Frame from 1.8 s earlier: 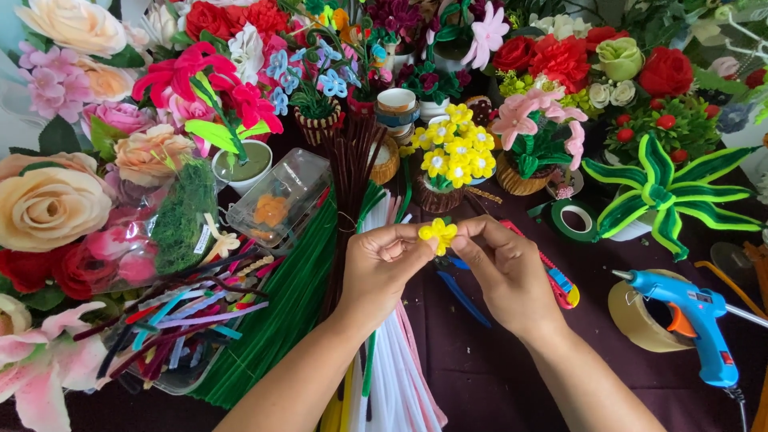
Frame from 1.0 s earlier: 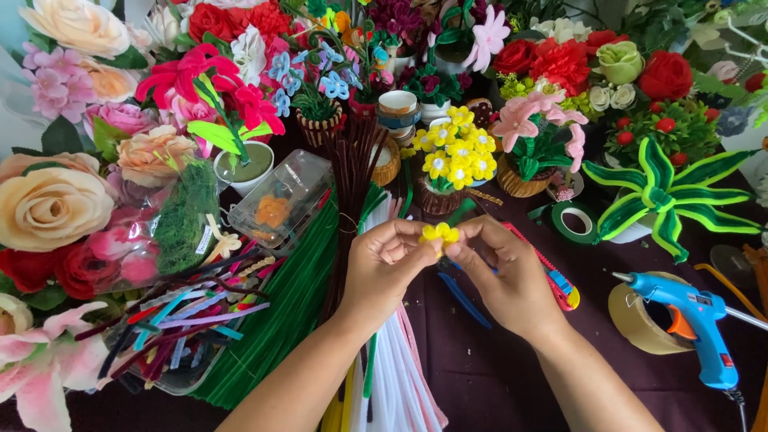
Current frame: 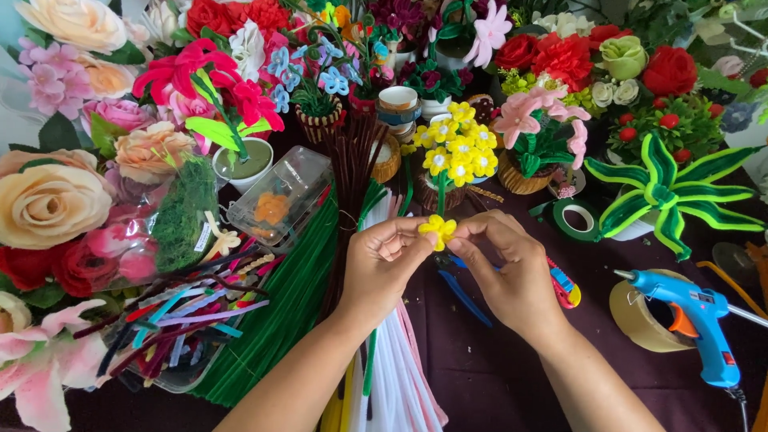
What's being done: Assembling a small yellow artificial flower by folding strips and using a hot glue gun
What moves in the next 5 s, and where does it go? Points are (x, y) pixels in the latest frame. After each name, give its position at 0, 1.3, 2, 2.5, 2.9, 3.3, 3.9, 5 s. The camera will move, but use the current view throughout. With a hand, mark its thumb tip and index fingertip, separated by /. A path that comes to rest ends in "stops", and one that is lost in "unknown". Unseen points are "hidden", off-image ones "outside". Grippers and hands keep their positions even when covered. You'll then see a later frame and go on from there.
yellow pipe-cleaner flower with green stem: (438, 230) (438, 244) (446, 239) (447, 245) (452, 249) (456, 245) (459, 275) (454, 262)
left hand: (438, 239)/(437, 224) (443, 252)/(440, 236) (431, 239)/(443, 236) (446, 250)/(442, 246) (438, 255)/(436, 251) (441, 255)/(438, 253) (451, 273)/(448, 278) (446, 261)/(455, 259)
right hand: (448, 237)/(451, 242) (449, 240)/(455, 247) (456, 240)/(446, 244) (438, 248)/(425, 253) (431, 282)/(435, 226) (445, 265)/(441, 249) (451, 284)/(439, 276) (478, 275)/(468, 228)

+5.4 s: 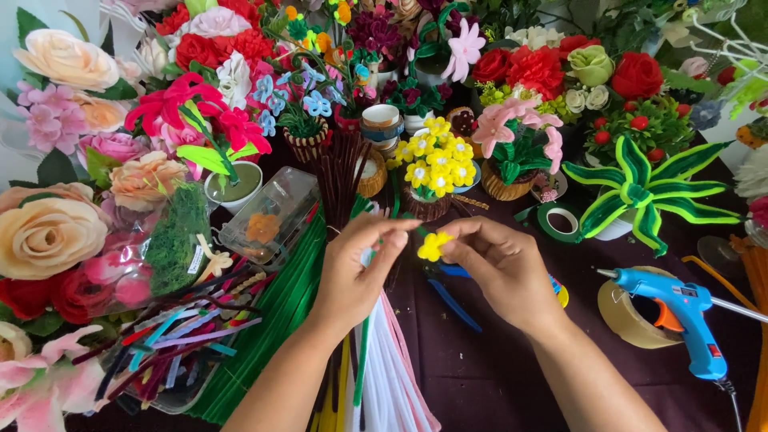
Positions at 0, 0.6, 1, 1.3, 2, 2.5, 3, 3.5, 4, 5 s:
yellow pipe-cleaner flower with green stem: (433, 246) (421, 256) (419, 248) (421, 255) (419, 248) (432, 249) (422, 240) (427, 241) (424, 241) (437, 264)
left hand: (404, 238)/(416, 221) (419, 258)/(424, 248) (425, 257)/(423, 246) (427, 262)/(422, 253) (420, 254)/(417, 246) (422, 258)/(426, 242) (416, 248)/(412, 253) (416, 249)/(417, 261) (408, 250)/(413, 258) (423, 257)/(421, 271)
right hand: (447, 246)/(438, 235) (430, 252)/(425, 256) (425, 250)/(428, 244) (431, 247)/(434, 258) (429, 247)/(425, 257) (446, 243)/(433, 250) (429, 255)/(431, 242) (442, 246)/(439, 250) (428, 253)/(439, 242) (427, 284)/(436, 246)

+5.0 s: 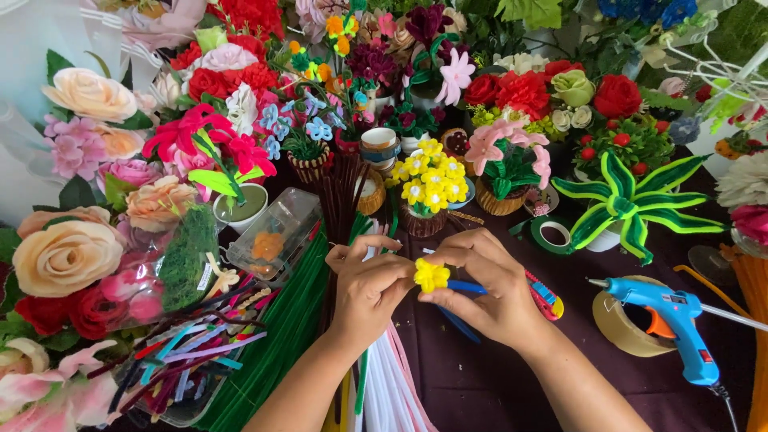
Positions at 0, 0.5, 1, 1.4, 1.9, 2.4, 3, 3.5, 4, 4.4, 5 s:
yellow pipe-cleaner flower with green stem: (431, 276) (435, 287) (431, 294) (437, 287) (446, 305) (423, 265) (415, 263) (412, 264) (417, 263) stops
left hand: (418, 269)/(417, 283) (426, 283)/(421, 296) (428, 294)/(427, 290) (430, 287)/(430, 281) (436, 299)/(443, 290) (419, 273)/(422, 252) (418, 271)/(416, 257) stops
right hand: (421, 294)/(428, 258) (417, 314)/(415, 263) (429, 338)/(420, 266) (746, 333)/(763, 333) (476, 331)/(476, 297) (434, 261)/(432, 269) (425, 257)/(420, 267) (421, 258)/(422, 258) (421, 262)/(428, 263) (429, 256)/(428, 267) (428, 260)/(422, 271)

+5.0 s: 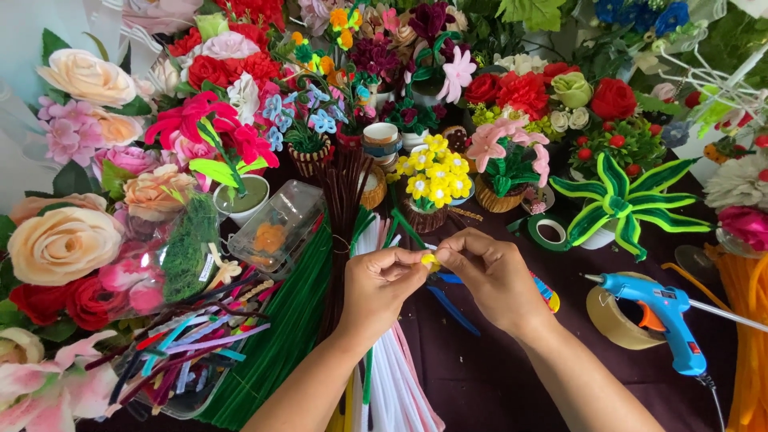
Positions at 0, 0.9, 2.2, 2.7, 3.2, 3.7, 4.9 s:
right hand: (439, 252)/(432, 263) (435, 258)/(434, 264) (441, 258)/(436, 266) (446, 259)/(436, 269) (445, 257)/(439, 266) (438, 262)/(438, 266) (447, 253)/(435, 239)

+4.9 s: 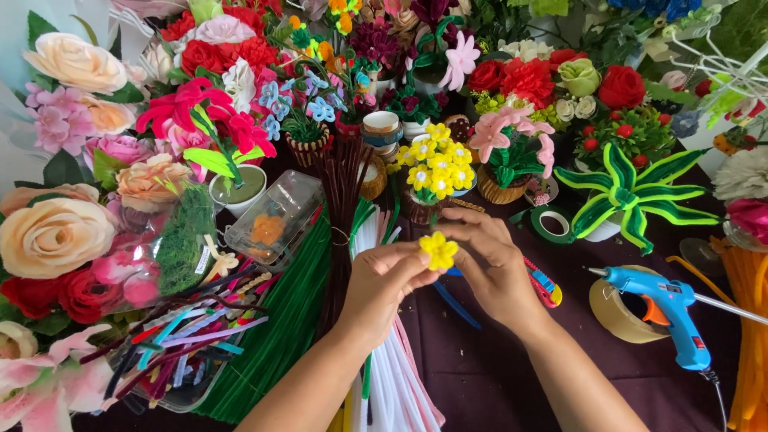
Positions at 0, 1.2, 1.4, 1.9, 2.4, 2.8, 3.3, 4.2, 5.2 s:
yellow pipe-cleaner flower with green stem: (438, 251) (429, 244) (420, 237) (408, 227) (424, 240) stops
blue hot glue gun: (665, 299) (665, 299) (674, 300) (716, 289) (604, 285) (515, 296) (507, 293) (504, 295) (512, 293)
left hand: (428, 254)/(436, 247) (422, 247)/(418, 245) (405, 242)/(404, 247) (399, 238)/(408, 227) (410, 250)/(411, 230) (402, 245)/(411, 229) stops
right hand: (450, 246)/(438, 231) (700, 326)/(719, 343) (669, 322)/(678, 357) (697, 320)/(682, 331) (566, 316)/(565, 300) (498, 326)/(506, 294) (491, 321)/(507, 303) (491, 322)/(506, 291) (498, 324)/(517, 284)

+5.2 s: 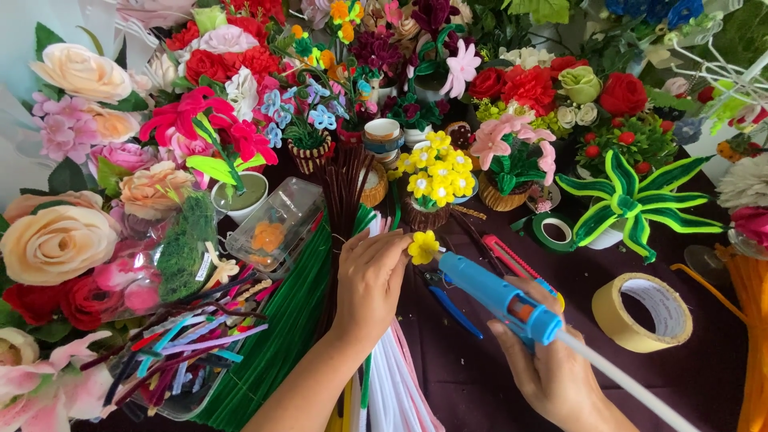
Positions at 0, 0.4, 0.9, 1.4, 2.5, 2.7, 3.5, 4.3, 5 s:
yellow pipe-cleaner flower with green stem: (422, 247) (424, 247) (393, 227) (365, 219) (377, 235) (395, 247) (401, 251) (413, 259) (409, 252)
blue hot glue gun: (504, 300) (546, 281) (689, 291) (659, 298) (664, 303) stops
left hand: (402, 251)/(412, 238) (406, 252)/(413, 238) (392, 243)/(391, 221) (371, 235)/(378, 225) (410, 236)/(408, 227) (429, 249)/(423, 239) (430, 249)/(418, 256) (418, 253)/(416, 261) (410, 252)/(406, 264)
right hand: (496, 330)/(514, 290) (534, 304)/(511, 297) (682, 300)/(668, 329) (656, 303)/(685, 346) (441, 232)/(440, 237) (441, 235)/(440, 243) (446, 236)/(449, 245) (446, 235)/(445, 239) (445, 236)/(443, 232)

